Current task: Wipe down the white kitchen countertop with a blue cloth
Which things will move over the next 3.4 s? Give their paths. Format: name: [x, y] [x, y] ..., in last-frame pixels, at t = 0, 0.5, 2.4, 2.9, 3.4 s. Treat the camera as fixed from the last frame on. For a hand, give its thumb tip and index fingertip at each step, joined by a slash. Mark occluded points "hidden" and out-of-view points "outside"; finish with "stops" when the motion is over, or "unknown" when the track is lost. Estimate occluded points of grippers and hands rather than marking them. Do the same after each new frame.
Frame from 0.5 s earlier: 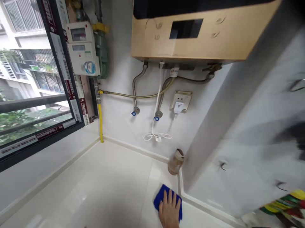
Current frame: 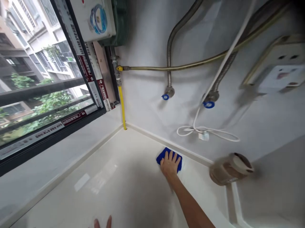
blue cloth: [169, 160] [147, 202] hidden outside [200, 203]
right hand: [163, 160]/[166, 152] [141, 211]/[138, 193] unknown

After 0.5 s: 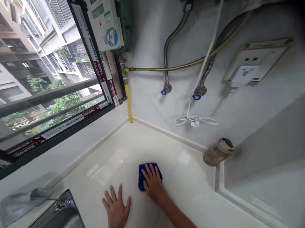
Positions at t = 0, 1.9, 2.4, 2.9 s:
blue cloth: [150, 176] outside outside [193, 179]
right hand: [145, 182]/[142, 170] outside outside [181, 179]/[186, 167]

